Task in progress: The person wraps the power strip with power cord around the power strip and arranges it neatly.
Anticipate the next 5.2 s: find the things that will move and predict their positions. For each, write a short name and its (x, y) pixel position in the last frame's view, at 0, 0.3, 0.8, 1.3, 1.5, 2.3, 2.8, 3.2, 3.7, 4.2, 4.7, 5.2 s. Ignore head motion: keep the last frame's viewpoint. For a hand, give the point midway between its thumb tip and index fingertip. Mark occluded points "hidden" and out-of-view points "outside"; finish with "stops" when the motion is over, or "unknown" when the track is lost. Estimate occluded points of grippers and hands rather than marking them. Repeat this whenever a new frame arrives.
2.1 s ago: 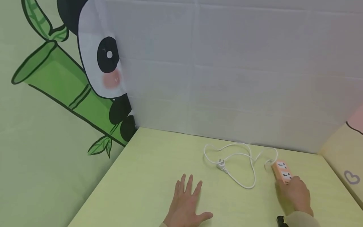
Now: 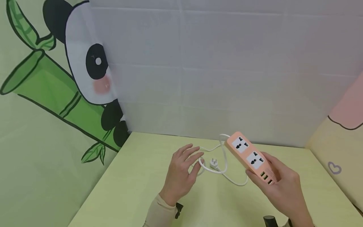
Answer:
pink power strip with white cord: (251, 158) (252, 156) (251, 153) (248, 153) (246, 154) (240, 161) (235, 167) (226, 166) (225, 167) (225, 178) (228, 184) (235, 179)
left hand: (198, 156) (197, 154) (197, 155) (197, 158) (197, 158) (198, 160) (192, 161) (184, 154) (180, 155) (183, 160) (185, 163) (190, 162)
right hand: (247, 164) (248, 162) (247, 160) (245, 160) (243, 160) (237, 167) (231, 175) (224, 172) (222, 173) (223, 184) (225, 190) (231, 185)

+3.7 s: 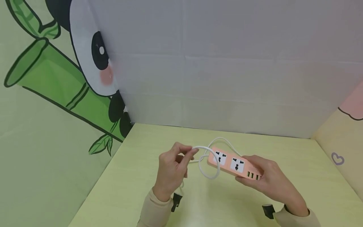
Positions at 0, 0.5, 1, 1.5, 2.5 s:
pink power strip with white cord: (235, 165) (235, 175) (238, 182) (245, 177) (251, 167)
left hand: (190, 152) (193, 157) (194, 160) (199, 158) (212, 167)
right hand: (232, 170) (233, 181) (234, 187) (241, 183) (247, 172)

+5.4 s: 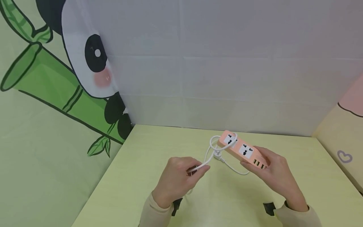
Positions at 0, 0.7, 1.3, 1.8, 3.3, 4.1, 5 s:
pink power strip with white cord: (243, 151) (237, 142) (236, 143) (233, 148) (227, 168) (229, 173) (231, 171)
left hand: (201, 170) (202, 161) (204, 155) (204, 155) (201, 152) stops
right hand: (240, 157) (234, 147) (233, 149) (230, 154) (226, 171) (228, 177) (230, 174)

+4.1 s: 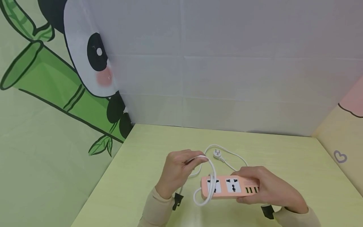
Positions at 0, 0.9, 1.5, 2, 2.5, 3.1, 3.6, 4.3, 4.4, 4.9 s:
pink power strip with white cord: (230, 187) (233, 184) (235, 178) (236, 171) (239, 162) (242, 156) (254, 146) (248, 145) (246, 145) (244, 145)
left hand: (201, 159) (203, 160) (204, 160) (204, 157) (202, 153) (202, 161) (205, 171) (206, 169) (207, 169) (208, 172)
right hand: (229, 191) (232, 187) (232, 180) (234, 174) (236, 167) (239, 160) (251, 150) (244, 150) (243, 150) (240, 151)

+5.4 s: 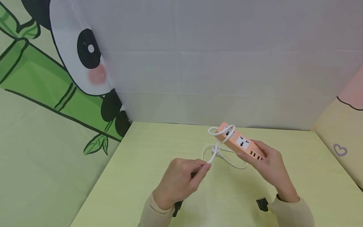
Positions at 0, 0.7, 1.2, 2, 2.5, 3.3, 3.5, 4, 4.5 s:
pink power strip with white cord: (240, 143) (240, 144) (242, 145) (233, 155) (228, 164) (224, 186) (224, 190) (225, 192) (228, 191)
right hand: (237, 148) (237, 149) (239, 150) (231, 160) (225, 170) (223, 189) (223, 193) (225, 195) (228, 194)

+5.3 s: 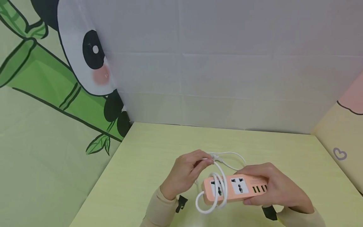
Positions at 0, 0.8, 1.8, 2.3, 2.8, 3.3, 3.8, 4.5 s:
pink power strip with white cord: (235, 187) (237, 179) (237, 161) (238, 159) (242, 152) (244, 149) (245, 146) (251, 142)
left hand: (208, 161) (206, 163) (201, 165) (205, 167) (204, 168) (205, 168) (206, 168) (212, 167)
right hand: (234, 189) (236, 181) (235, 164) (237, 161) (239, 156) (241, 153) (244, 149) (249, 146)

